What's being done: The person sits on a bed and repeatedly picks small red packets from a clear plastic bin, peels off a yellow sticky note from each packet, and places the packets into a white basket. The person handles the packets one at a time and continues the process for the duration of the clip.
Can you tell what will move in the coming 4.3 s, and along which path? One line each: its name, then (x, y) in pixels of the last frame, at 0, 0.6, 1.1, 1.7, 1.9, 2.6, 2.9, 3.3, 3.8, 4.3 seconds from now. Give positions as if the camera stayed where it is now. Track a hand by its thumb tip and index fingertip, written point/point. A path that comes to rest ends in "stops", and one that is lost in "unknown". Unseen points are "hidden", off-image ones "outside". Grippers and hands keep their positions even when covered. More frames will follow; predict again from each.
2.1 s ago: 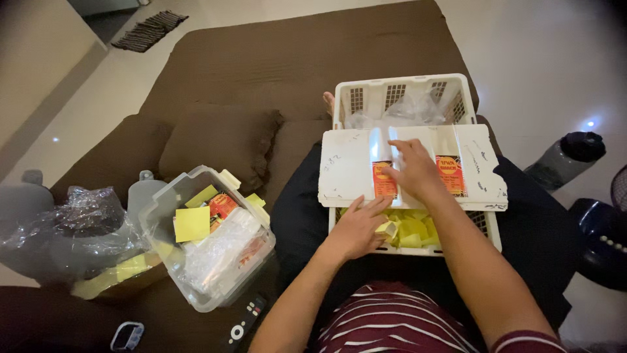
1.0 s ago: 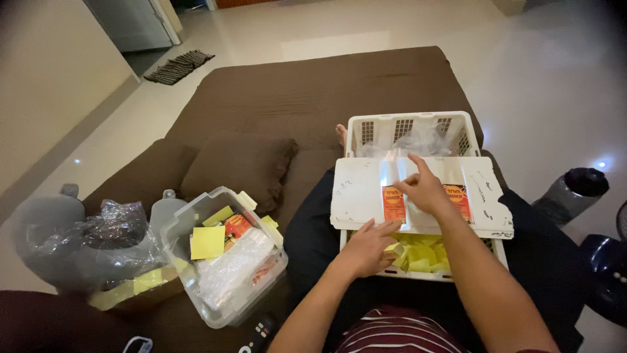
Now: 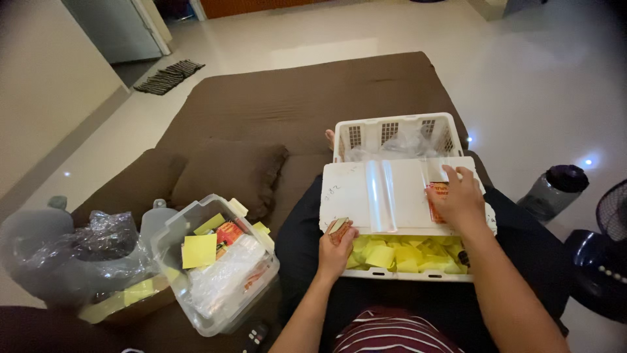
stack of red labels with yellow backing: (339, 230) (347, 227) (371, 235) (371, 235) (372, 235) (368, 233) (366, 231) (367, 234) stops
left hand: (352, 230)/(352, 222) (362, 228)/(361, 220) (379, 242)/(381, 224) (381, 235)/(372, 215) (383, 234)/(372, 216) (380, 235)/(376, 219) (382, 234)/(382, 223) stops
right hand: (429, 193)/(445, 167) (402, 211)/(413, 189) (383, 232)/(380, 219) (370, 268)/(382, 216) (368, 277)/(383, 215) (364, 277)/(384, 215) (379, 266)/(383, 215) (389, 256)/(384, 216) (400, 249)/(389, 219) (387, 256)/(384, 218)

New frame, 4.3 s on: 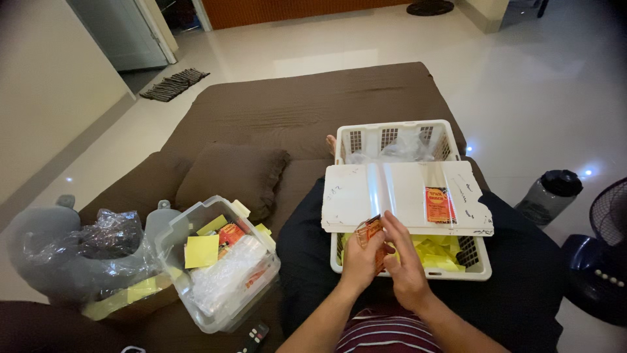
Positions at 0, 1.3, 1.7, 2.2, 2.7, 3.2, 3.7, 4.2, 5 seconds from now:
stack of red labels with yellow backing: (370, 236) (372, 236) (372, 239) (371, 238) (372, 238) (380, 241) (374, 238) (382, 251) (371, 248)
red sticker label: hidden hidden hidden hidden hidden hidden hidden (428, 264) (450, 188)
left hand: (380, 233)/(386, 227) (385, 236)/(389, 231) (382, 235)/(387, 229) (381, 235)/(387, 233) (381, 235)/(386, 228) (396, 245)/(396, 231) (388, 241)/(391, 233) (396, 249)/(399, 244) (378, 256)/(378, 237)
right hand: (387, 254)/(385, 218) (398, 243)/(389, 218) (394, 246)/(387, 227) (388, 250)/(384, 218) (392, 249)/(386, 228) (398, 235)/(406, 213) (391, 248)/(393, 227) (429, 241)/(430, 236) (458, 224)/(483, 188)

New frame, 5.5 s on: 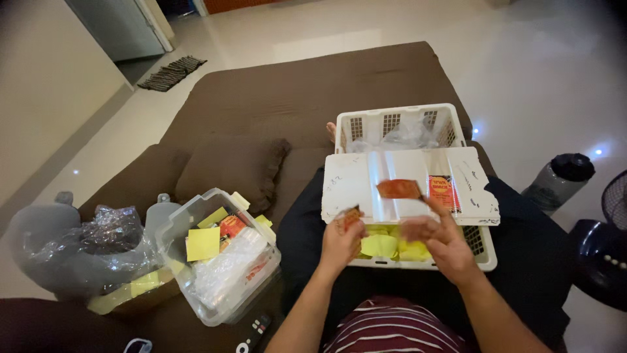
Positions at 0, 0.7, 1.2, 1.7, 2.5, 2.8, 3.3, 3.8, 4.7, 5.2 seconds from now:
stack of red labels with yellow backing: (350, 219) (351, 200) (337, 193) (364, 203) (354, 185) (345, 222) (385, 242) (380, 240) (381, 240) (340, 223)
red sticker label: (399, 189) (373, 208) (406, 174) (395, 186) (404, 166) (388, 192) (384, 197) (381, 199) (383, 198) (442, 191)
clear plastic bag: (382, 183) (382, 183) (382, 183) (382, 183) (382, 183) (382, 183) (382, 183) (382, 183) (382, 186) (440, 179)
left hand: (362, 223)/(365, 217) (364, 197)/(370, 194) (353, 198)/(352, 189) (373, 209)/(372, 204) (362, 187)/(359, 175) (352, 224)/(347, 208) (384, 255)/(386, 233) (380, 253)/(382, 235) (380, 254)/(385, 237) (357, 226)/(356, 210)
right hand: (417, 243)/(425, 198) (364, 290)/(386, 222) (397, 225)/(434, 177) (385, 227)/(409, 185) (403, 184)/(412, 164) (393, 191)/(399, 175) (388, 196)/(394, 180) (383, 186)/(381, 174) (378, 170)/(392, 144) (447, 170)/(461, 150)

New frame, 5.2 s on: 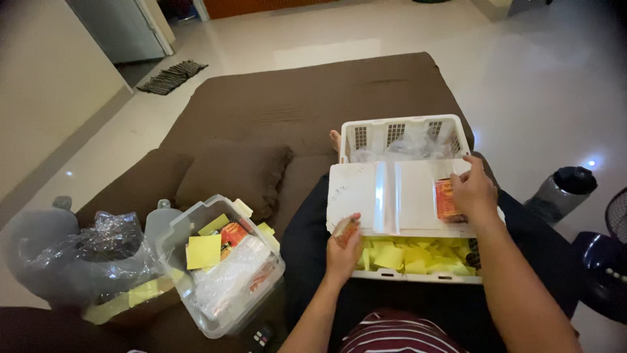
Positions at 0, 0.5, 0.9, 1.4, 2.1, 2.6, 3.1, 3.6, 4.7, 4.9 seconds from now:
stack of red labels with yellow backing: (344, 230) (341, 230) (361, 234) (387, 258) (388, 262) (390, 240) (377, 228) (387, 239) stops
left hand: (361, 234)/(360, 217) (351, 228)/(353, 220) (371, 227)/(371, 218) (394, 241)/(405, 232) (397, 255)/(404, 237) (402, 253)/(402, 234) (392, 233)/(390, 219) (397, 238)/(391, 222) (401, 239)/(401, 226) (401, 239)/(401, 226)
right hand: (452, 178)/(466, 158) (437, 203)/(448, 172) (405, 225)/(418, 187) (389, 293)/(365, 245) (384, 289)/(370, 243) (405, 233)/(397, 223) (393, 259)/(393, 220) (391, 276)/(399, 219) (409, 258)/(403, 221) (408, 260)/(401, 222)

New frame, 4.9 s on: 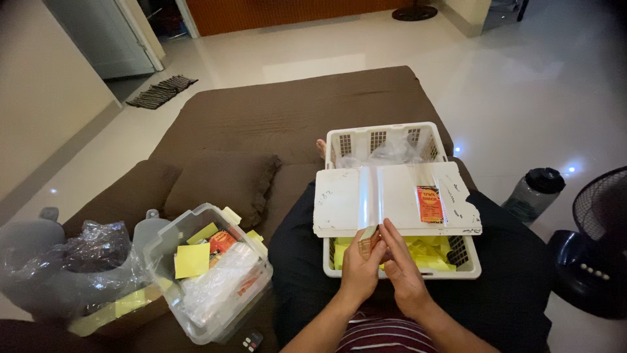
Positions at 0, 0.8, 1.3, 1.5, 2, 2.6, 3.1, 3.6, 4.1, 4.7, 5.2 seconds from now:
stack of red labels with yellow backing: (368, 240) (373, 248) (373, 247) (371, 245) (373, 243) (373, 245) (372, 245) (370, 244) (371, 243) (370, 242) (382, 251)
left hand: (383, 241)/(383, 230) (382, 241)/(389, 238) (379, 239)/(388, 240) (380, 239)/(388, 237) (384, 242)/(390, 238) (381, 240)/(388, 242) (381, 240)/(388, 241) (379, 239)/(386, 239) (380, 240)/(386, 236) (383, 242)/(385, 238) (396, 259)/(398, 248)
right hand: (390, 260)/(383, 226) (416, 239)/(389, 227) (417, 246)/(391, 228) (407, 253)/(385, 230) (398, 244)/(388, 224) (407, 240)/(393, 227) (397, 248)/(383, 231) (394, 255)/(387, 230) (391, 257)/(393, 223) (389, 252)/(386, 226) (440, 218)/(436, 215)

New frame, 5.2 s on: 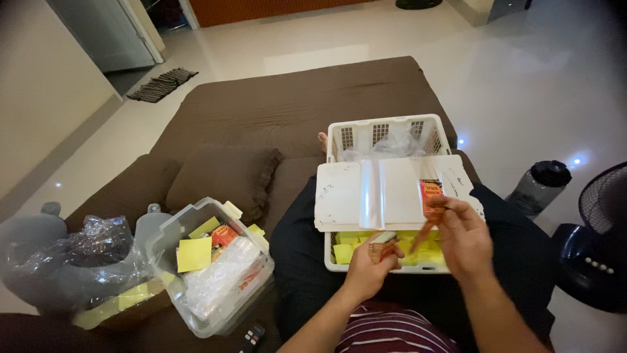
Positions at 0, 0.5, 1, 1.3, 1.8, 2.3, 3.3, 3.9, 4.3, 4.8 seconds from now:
stack of red labels with yellow backing: (383, 246) (382, 252) (381, 247) (378, 253) (352, 234) (338, 230) (378, 253) (377, 251) stops
red sticker label: (424, 233) (402, 282) (390, 237) (383, 211) (389, 191) (378, 203) (373, 212) stops
left hand: (397, 254)/(399, 243) (396, 257)/(401, 245) (385, 256)/(383, 236) (380, 258)/(379, 239) (360, 239)/(352, 224) (349, 230)/(344, 224) (378, 263)/(376, 239) stops
right hand: (443, 213)/(438, 210) (404, 271)/(405, 262) (394, 260)/(415, 206) (386, 263)/(393, 217) (401, 222)/(411, 192) (383, 202)/(388, 187) (378, 196)/(374, 183) (370, 193)/(370, 182) (363, 178)/(375, 148) (379, 192)/(392, 164)

